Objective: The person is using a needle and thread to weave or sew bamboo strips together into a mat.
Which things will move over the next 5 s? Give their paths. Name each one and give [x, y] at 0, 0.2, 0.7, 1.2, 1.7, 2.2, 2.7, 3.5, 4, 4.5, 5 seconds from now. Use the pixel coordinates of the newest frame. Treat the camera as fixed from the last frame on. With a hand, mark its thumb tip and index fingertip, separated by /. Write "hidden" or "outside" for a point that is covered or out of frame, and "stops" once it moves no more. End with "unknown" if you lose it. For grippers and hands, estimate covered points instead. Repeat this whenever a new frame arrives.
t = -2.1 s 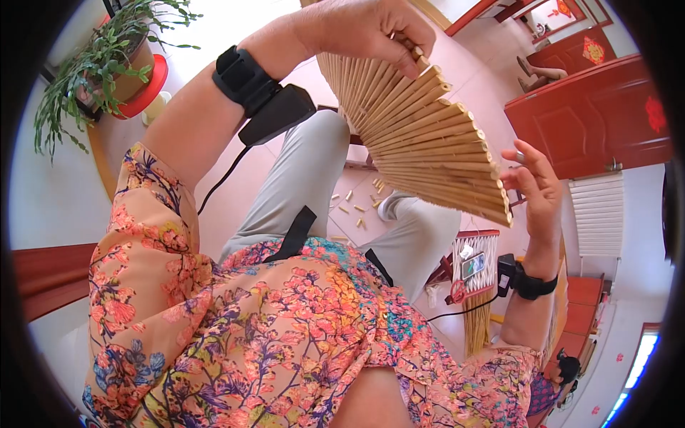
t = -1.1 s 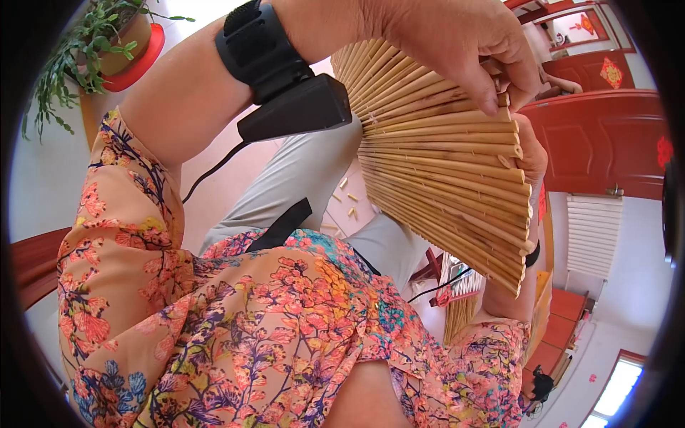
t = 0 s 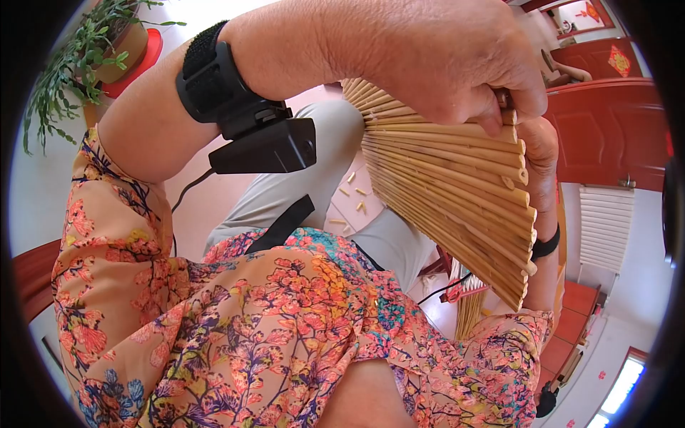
bamboo stick mat: [449, 166] [449, 163] [445, 162] [441, 162] [438, 155] [420, 152] [423, 157] [414, 129] [414, 120] [403, 85] [401, 82]
left hand: [500, 108]/[556, 174] [498, 98]/[548, 163] [489, 88]/[537, 149] [488, 102]/[538, 155] [464, 89]/[511, 120] [438, 102]/[463, 107] [444, 100]/[482, 111] [471, 81]/[495, 62] [447, 119]/[432, 107] [452, 107]/[441, 106] [451, 106]/[442, 109]
right hand: [488, 124]/[482, 110] [485, 130]/[482, 113] [482, 121]/[474, 103] [478, 122]/[472, 95] [466, 128]/[464, 90] [456, 115]/[449, 102] [460, 116]/[450, 101] [462, 110]/[449, 106] [454, 98]/[452, 112] [457, 91]/[455, 102] [458, 94]/[453, 106]

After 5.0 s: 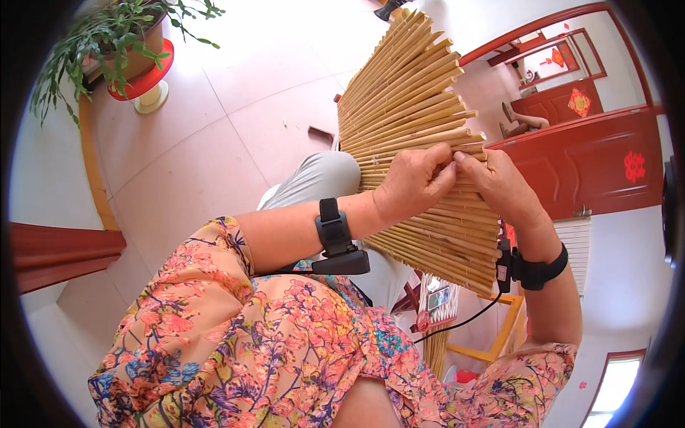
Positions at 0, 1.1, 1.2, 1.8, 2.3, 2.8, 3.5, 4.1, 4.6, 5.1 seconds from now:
bamboo stick mat: [412, 139] [414, 145] [415, 147] [418, 145] [420, 146] [420, 143] [403, 141] [397, 142] [405, 134] [418, 137]
right hand: [459, 155]/[451, 163] [462, 158]/[453, 158] [463, 159]/[454, 157] [467, 152]/[460, 152] [464, 156]/[459, 151] [468, 150]/[460, 148] [462, 154]/[454, 153] stops

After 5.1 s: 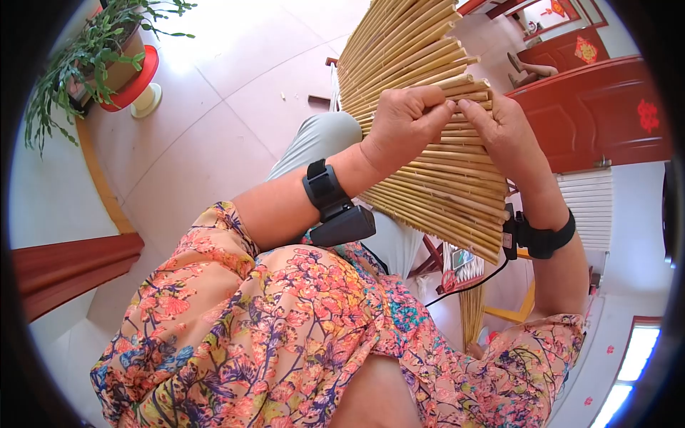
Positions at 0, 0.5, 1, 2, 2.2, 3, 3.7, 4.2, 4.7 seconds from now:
bamboo stick mat: [412, 88] [413, 92] [423, 110] [455, 162] [455, 162] [432, 163] [445, 93] [477, 129] [442, 161]
sewing needle with thread: hidden hidden hidden [489, 145] [499, 164] [519, 191] [523, 134] hidden hidden
left hand: [452, 107]/[440, 117] [452, 107]/[441, 122] [446, 101]/[438, 120] [484, 119]/[473, 134] [511, 112]/[509, 109] [483, 145]/[490, 141] [471, 64]/[467, 34] [489, 126]/[508, 93] [449, 198]/[467, 185]
right hand: [466, 100]/[456, 97] [467, 104]/[456, 101] [474, 106]/[463, 105] [469, 161]/[480, 144] [493, 172]/[495, 160] [495, 175]/[491, 162] [506, 125]/[499, 114] [472, 156]/[458, 152] [487, 279]/[479, 266]

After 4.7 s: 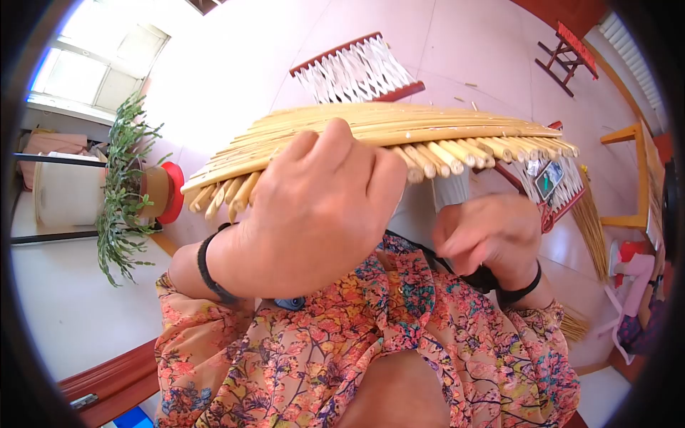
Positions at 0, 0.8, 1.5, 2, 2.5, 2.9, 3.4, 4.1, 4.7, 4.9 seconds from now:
bamboo stick mat: [380, 128] [400, 60] [384, 26] [367, 30] [359, 30] [358, 29] [356, 33] [354, 34] [371, 56] [358, 124]
sewing needle with thread: hidden [529, 84] [449, 12] [413, 18] [386, 24] [379, 14] [376, 15] [375, 17] hidden hidden
left hand: [369, 184]/[363, 168] [391, 28]/[378, 4] outside outside outside outside outside outside [359, 47]/[332, 48] [346, 149]/[333, 131]
right hand: [454, 259]/[437, 245] [486, 84]/[468, 70] [447, 24]/[424, 24] [429, 11]/[420, 9] [391, 25]/[386, 29] [387, 17]/[377, 24] [384, 18]/[374, 27] [383, 18]/[373, 29] [373, 82]/[367, 89] [371, 157]/[363, 165]

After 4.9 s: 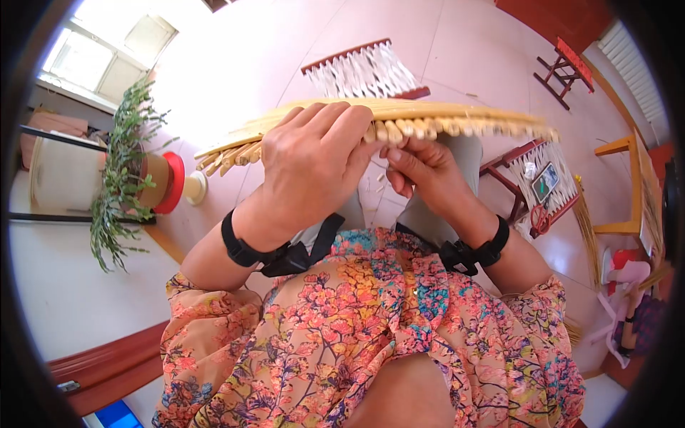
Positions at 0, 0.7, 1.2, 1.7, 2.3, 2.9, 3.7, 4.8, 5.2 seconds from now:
bamboo stick mat: [377, 116] [345, 135] [345, 119] [353, 97] [361, 84] [361, 99] [366, 30] [372, 28] [375, 87]
left hand: [370, 132]/[361, 112] [347, 180]/[345, 153] [346, 165]/[344, 132] [365, 146]/[360, 110] [374, 127]/[374, 88] [368, 146]/[365, 106] outside/[340, 1] [383, 4]/[348, 3] [379, 120]/[368, 108]
right hand: [390, 145]/[381, 153] [372, 178]/[371, 182] [372, 162]/[369, 166] [385, 143]/[377, 147] [393, 130]/[383, 125] [390, 146]/[380, 148] [401, 33]/[394, 38] [383, 25]/[374, 33] [391, 128]/[383, 133]

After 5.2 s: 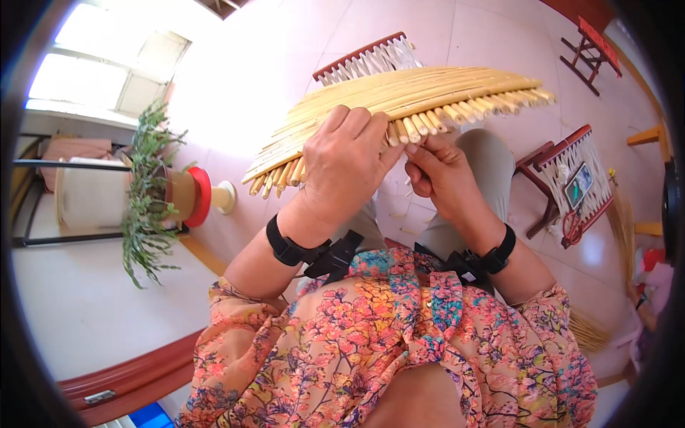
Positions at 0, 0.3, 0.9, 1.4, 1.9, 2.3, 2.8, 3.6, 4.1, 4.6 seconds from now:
bamboo stick mat: [385, 102] [384, 117] [384, 122] [383, 119] [385, 120] [384, 118] [386, 115] [384, 121] [384, 122] [377, 122]
left hand: [393, 136]/[380, 126] [394, 167]/[391, 137] [398, 174]/[393, 140] [398, 165]/[393, 134] [400, 164]/[397, 136] [400, 161]/[396, 131] [403, 159]/[397, 129] [407, 167]/[403, 138] stops
right hand: [408, 141]/[401, 147] [411, 165]/[406, 168] [411, 168]/[408, 173] [411, 157]/[403, 159] [414, 154]/[409, 159] [413, 157]/[408, 159] [414, 151]/[407, 151] [415, 155]/[411, 154] [417, 149]/[416, 141] [422, 147]/[417, 134]

